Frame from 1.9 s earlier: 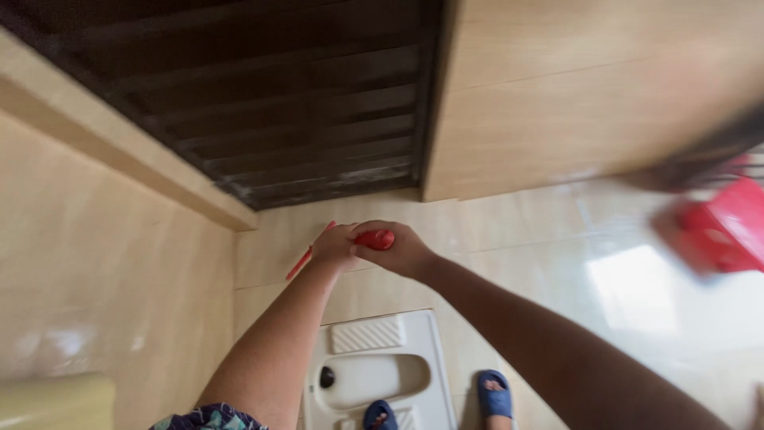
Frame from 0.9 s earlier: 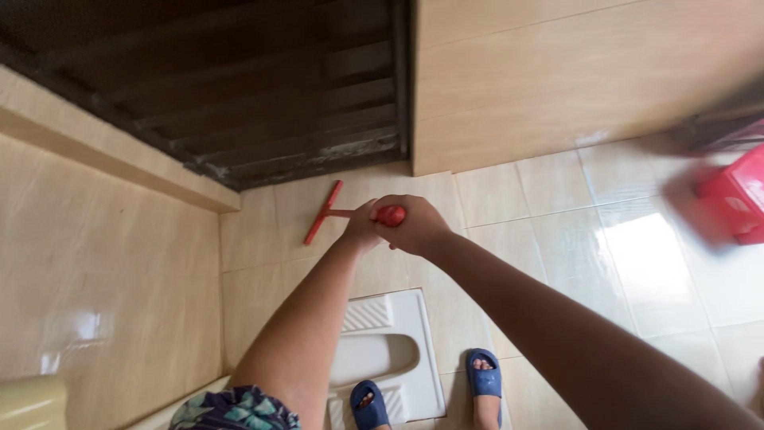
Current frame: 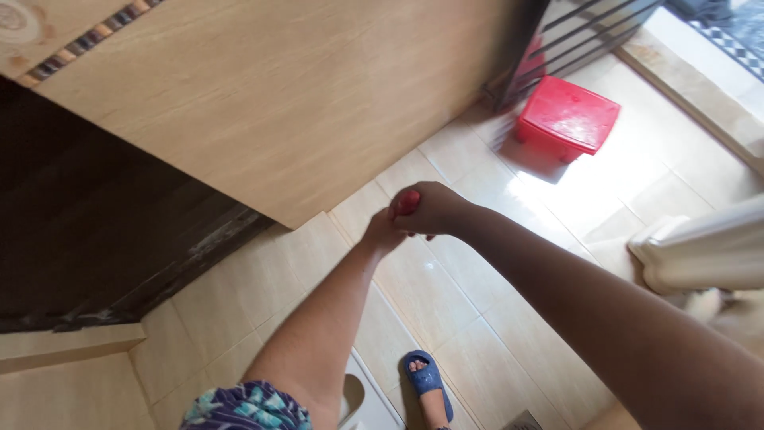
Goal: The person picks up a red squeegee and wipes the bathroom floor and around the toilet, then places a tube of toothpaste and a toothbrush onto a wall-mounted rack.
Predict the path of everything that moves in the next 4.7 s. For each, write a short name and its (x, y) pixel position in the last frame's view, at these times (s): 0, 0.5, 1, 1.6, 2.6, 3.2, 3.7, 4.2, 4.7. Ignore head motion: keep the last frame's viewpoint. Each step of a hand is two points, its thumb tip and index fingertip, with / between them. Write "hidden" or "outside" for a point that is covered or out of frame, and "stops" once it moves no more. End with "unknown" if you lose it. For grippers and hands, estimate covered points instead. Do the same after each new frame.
red long-handled squeegee: (406, 202) (362, 227) (216, 351) (233, 341) (467, 263) (575, 193) (650, 108) (724, 41) (752, 15)
left hand: (421, 222)/(419, 226) (356, 243)/(361, 238) (207, 354)/(212, 349) (250, 332)/(250, 325) (475, 273)/(471, 277) (532, 218)/(537, 216) (640, 127)/(632, 140) (710, 63)/(700, 69) outside/(756, 36)
right hand: (397, 222)/(394, 222) (352, 250)/(346, 245) (190, 381)/(189, 361) (213, 370)/(205, 360) (466, 292)/(458, 284) (562, 217)/(561, 207) (636, 127)/(636, 110) (724, 45)/(722, 41) outside

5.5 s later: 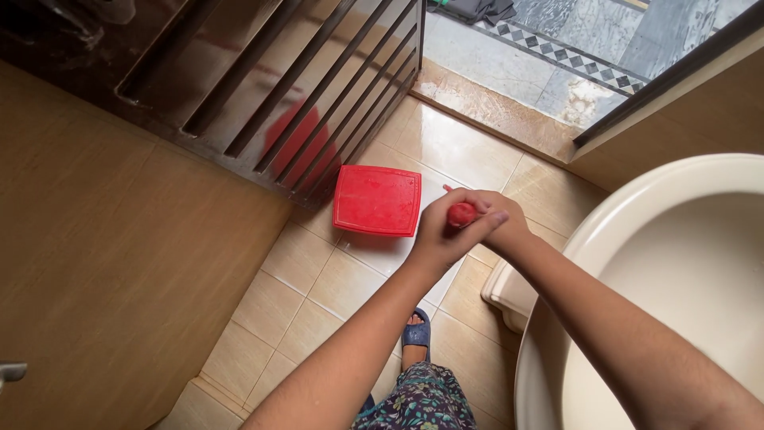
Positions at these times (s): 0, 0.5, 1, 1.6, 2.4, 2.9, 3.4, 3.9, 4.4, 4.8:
red long-handled squeegee: (463, 215) (462, 162) (500, 137) (438, 116) (449, 141) (435, 182) (395, 263) (355, 346) (391, 291) (451, 241)
left hand: (502, 219)/(484, 216) (484, 152)/(483, 138) (518, 125)/(517, 114) (457, 111)/(456, 105) (466, 136)/(468, 132) (446, 182)/(447, 176) (403, 279)/(405, 275) (362, 383)/(363, 374) (398, 321)/(396, 321) (457, 259)/(451, 233)
right hand: (453, 218)/(455, 212) (464, 166)/(469, 158) (504, 142)/(512, 134) (434, 124)/(446, 124) (457, 143)/(463, 144) (430, 190)/(437, 187) (393, 275)/(397, 266) (352, 352)/(349, 322) (391, 309)/(398, 290) (447, 236)/(451, 212)

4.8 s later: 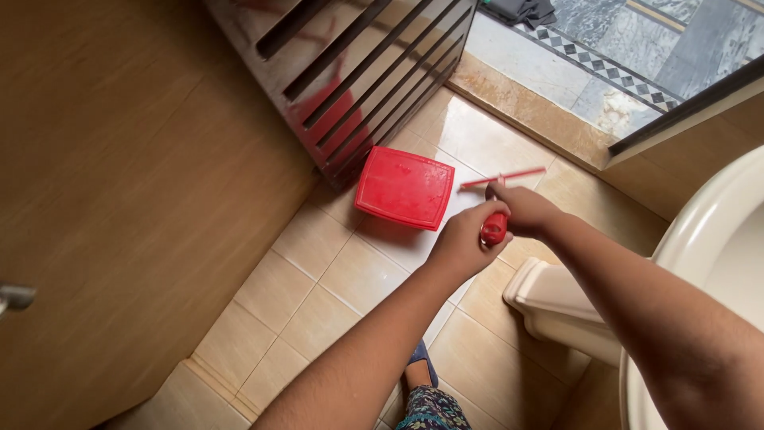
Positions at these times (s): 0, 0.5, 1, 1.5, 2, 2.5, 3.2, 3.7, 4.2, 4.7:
red long-handled squeegee: (494, 226) (514, 166) (491, 125) (499, 69) (506, 116) (579, 167) (590, 174) (539, 234) (516, 353) (484, 406)
left hand: (508, 238)/(505, 212) (480, 182)/(492, 146) (468, 138)/(466, 125) (477, 83)/(477, 83) (486, 122)/(482, 121) (552, 184)/(548, 184) (578, 174)/(583, 167) (523, 232)/(524, 229) (492, 343)/(493, 331) (455, 411)/(452, 399)
right hand: (485, 224)/(489, 201) (487, 169)/(490, 161) (465, 102)/(467, 106) (477, 55)/(478, 49) (489, 96)/(492, 91) (566, 150)/(567, 150) (582, 139)/(583, 145) (527, 212)/(533, 217) (489, 356)/(501, 351) (446, 416)/(457, 408)

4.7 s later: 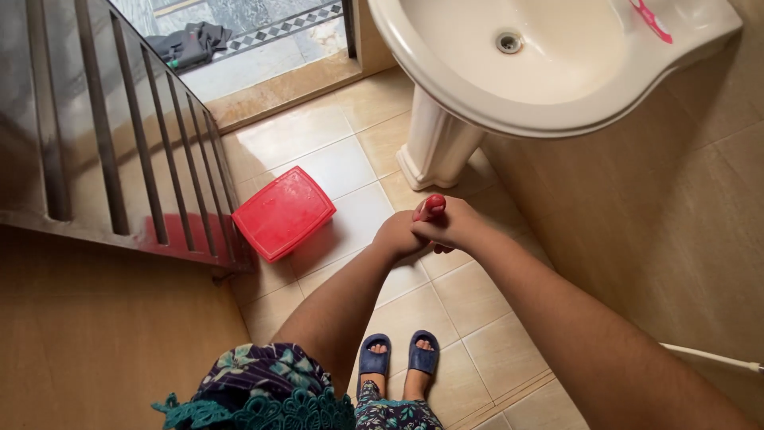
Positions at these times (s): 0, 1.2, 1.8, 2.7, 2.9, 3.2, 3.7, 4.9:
red long-handled squeegee: (431, 208) (555, 272) (535, 264) (373, 396) (425, 363) (532, 339) (603, 346) outside
left hand: (431, 234)/(426, 235) (546, 280)/(541, 265) (532, 275)/(519, 271) (376, 391)/(372, 377) (426, 365)/(419, 347) (523, 344)/(517, 328) (587, 349)/(574, 336) outside
right hand: (414, 228)/(419, 223) (561, 296)/(550, 276) (544, 296)/(529, 282) outside/(363, 419) (425, 406)/(417, 389) (541, 376)/(531, 354) (614, 381)/(600, 362) outside

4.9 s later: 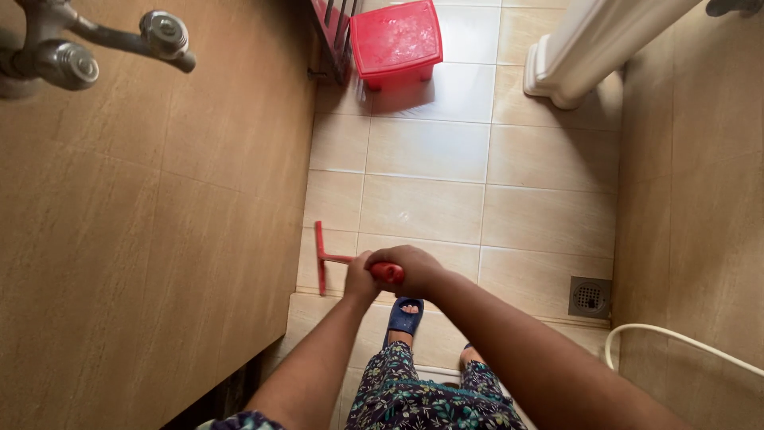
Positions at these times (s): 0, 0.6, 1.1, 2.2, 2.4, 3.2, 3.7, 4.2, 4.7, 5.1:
red long-handled squeegee: (383, 271) (576, 248) (738, 264) (392, 260) (382, 248) (385, 257) (413, 255) (531, 237) (708, 225) (735, 204)
left hand: (384, 265)/(385, 261) (561, 255)/(561, 237) (712, 279)/(706, 267) (386, 263)/(382, 254) (375, 253)/(375, 243) (377, 256)/(377, 248) (413, 256)/(414, 245) (519, 246)/(518, 230) (678, 235)/(673, 224) (698, 220)/(686, 213)
right hand: (377, 289)/(366, 268) (583, 265)/(570, 244) (754, 280)/(743, 259) (386, 279)/(376, 257) (373, 266)/(367, 247) (376, 270)/(371, 251) (410, 268)/(400, 250) (538, 255)/(526, 232) (726, 243)/(720, 215) (763, 217)/(748, 200)

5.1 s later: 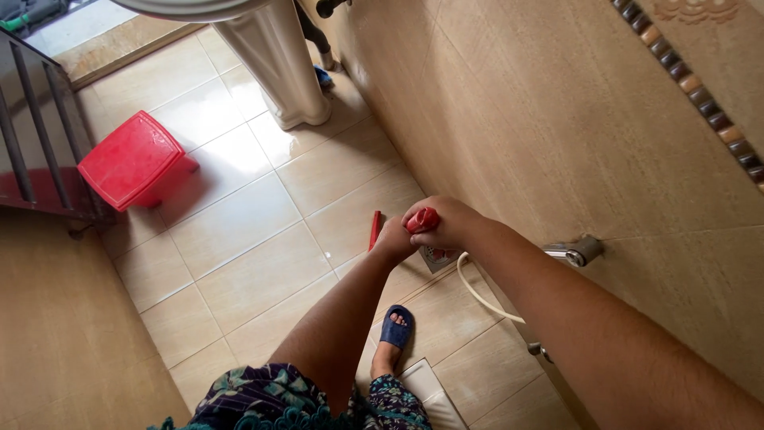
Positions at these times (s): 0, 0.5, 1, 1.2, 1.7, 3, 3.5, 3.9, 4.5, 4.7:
red long-handled squeegee: (421, 221) (383, 221) (273, 220) (277, 218) (392, 219) (361, 141) (399, 183) (443, 204) (423, 173) (400, 185)
left hand: (424, 235)/(419, 231) (382, 232)/(379, 228) (272, 208)/(277, 192) (278, 210)/(284, 192) (392, 230)/(393, 220) (361, 151)/(361, 124) (397, 200)/(397, 185) (435, 223)/(431, 209) (425, 192)/(418, 183) (403, 205)/(399, 189)
right hand: (416, 241)/(407, 229) (366, 238)/(362, 218) (251, 227)/(258, 201) (258, 224)/(264, 199) (384, 232)/(387, 217) (359, 144)/(359, 123) (399, 194)/(397, 173) (440, 219)/(432, 200) (419, 188)/(413, 173) (396, 203)/(386, 190)

